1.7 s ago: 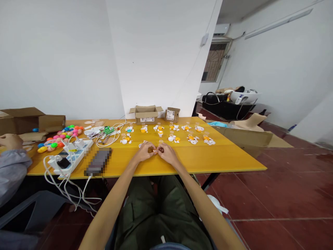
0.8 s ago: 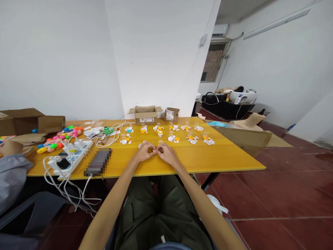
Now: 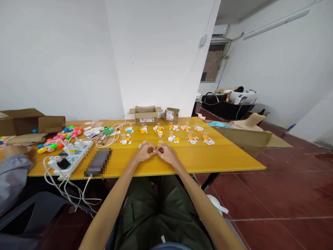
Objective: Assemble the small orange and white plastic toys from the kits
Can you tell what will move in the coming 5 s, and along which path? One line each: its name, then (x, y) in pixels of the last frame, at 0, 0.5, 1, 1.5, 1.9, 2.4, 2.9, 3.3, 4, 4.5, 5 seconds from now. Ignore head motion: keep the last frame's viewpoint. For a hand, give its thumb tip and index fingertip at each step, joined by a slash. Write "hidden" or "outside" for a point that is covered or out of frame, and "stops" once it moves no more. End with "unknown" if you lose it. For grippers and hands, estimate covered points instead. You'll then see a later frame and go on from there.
left hand: (156, 153)/(155, 152) (156, 153)/(155, 152) (156, 153)/(155, 153) (156, 153)/(156, 153) (157, 153)/(156, 153) (149, 149)/(153, 148) (149, 152)/(151, 153) (149, 151)/(151, 154) (151, 146)/(153, 149) (154, 148)/(155, 151) (155, 149)/(155, 153)

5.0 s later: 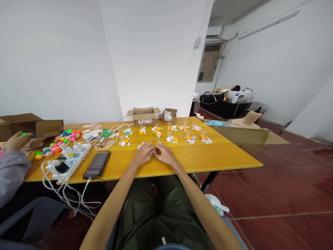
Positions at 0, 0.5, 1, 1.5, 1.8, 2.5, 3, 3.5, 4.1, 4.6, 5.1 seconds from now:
round white toy cover: (139, 147) (139, 147) (139, 147) (139, 147) (139, 147) (139, 147) (139, 147) (139, 147) (140, 145) (150, 145) (153, 146)
left hand: (154, 150)/(154, 154) (153, 150)/(154, 153) (153, 150)/(155, 154) (153, 151)/(155, 154) (153, 150)/(154, 153) (154, 151)/(155, 154) (147, 143)/(148, 146) (138, 141)/(139, 143) (142, 146)/(142, 145) (151, 144)/(150, 145) (153, 145)/(153, 147)
right hand: (153, 154)/(153, 152) (153, 154)/(153, 152) (153, 154)/(153, 153) (153, 154)/(153, 152) (153, 154)/(153, 153) (153, 154)/(153, 153) (152, 155)/(153, 153) (152, 155)/(153, 152) (152, 155)/(152, 152) (150, 154)/(152, 151) (154, 147)/(152, 148)

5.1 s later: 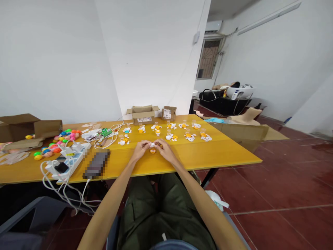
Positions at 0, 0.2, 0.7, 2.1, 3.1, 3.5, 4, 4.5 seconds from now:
left hand: (152, 144)/(152, 146) (152, 144)/(153, 146) (153, 145)/(153, 145) (153, 151)/(152, 148) stops
right hand: (153, 145)/(152, 146) (154, 145)/(153, 147) (154, 144)/(153, 148) (152, 150)/(152, 149) (153, 151)/(152, 150) (153, 151)/(152, 150) (153, 152)/(152, 150) (153, 147)/(154, 147)

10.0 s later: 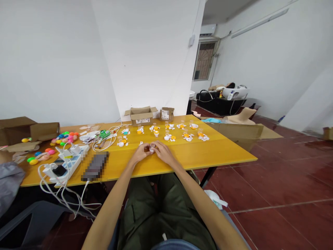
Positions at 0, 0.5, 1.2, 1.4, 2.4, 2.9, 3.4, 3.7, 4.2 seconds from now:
tiny white toy part: (142, 142) (142, 142) (142, 142) (142, 142) (141, 143) (144, 143) (148, 145) (143, 144) (140, 143)
left hand: (153, 152)/(153, 150) (152, 152)/(153, 149) (153, 152)/(153, 147) (144, 146)/(146, 142) (141, 147)/(144, 146) (146, 144)/(148, 145) (149, 146)/(151, 148) (144, 144)/(147, 144) (139, 146)/(140, 145)
right hand: (152, 148)/(148, 147) (156, 144)/(153, 142) (157, 147)/(154, 141) (157, 146)/(155, 143) (150, 153)/(148, 148) (151, 150)/(147, 144) (152, 148)/(149, 147) (153, 145)/(151, 147) (156, 145)/(155, 147)

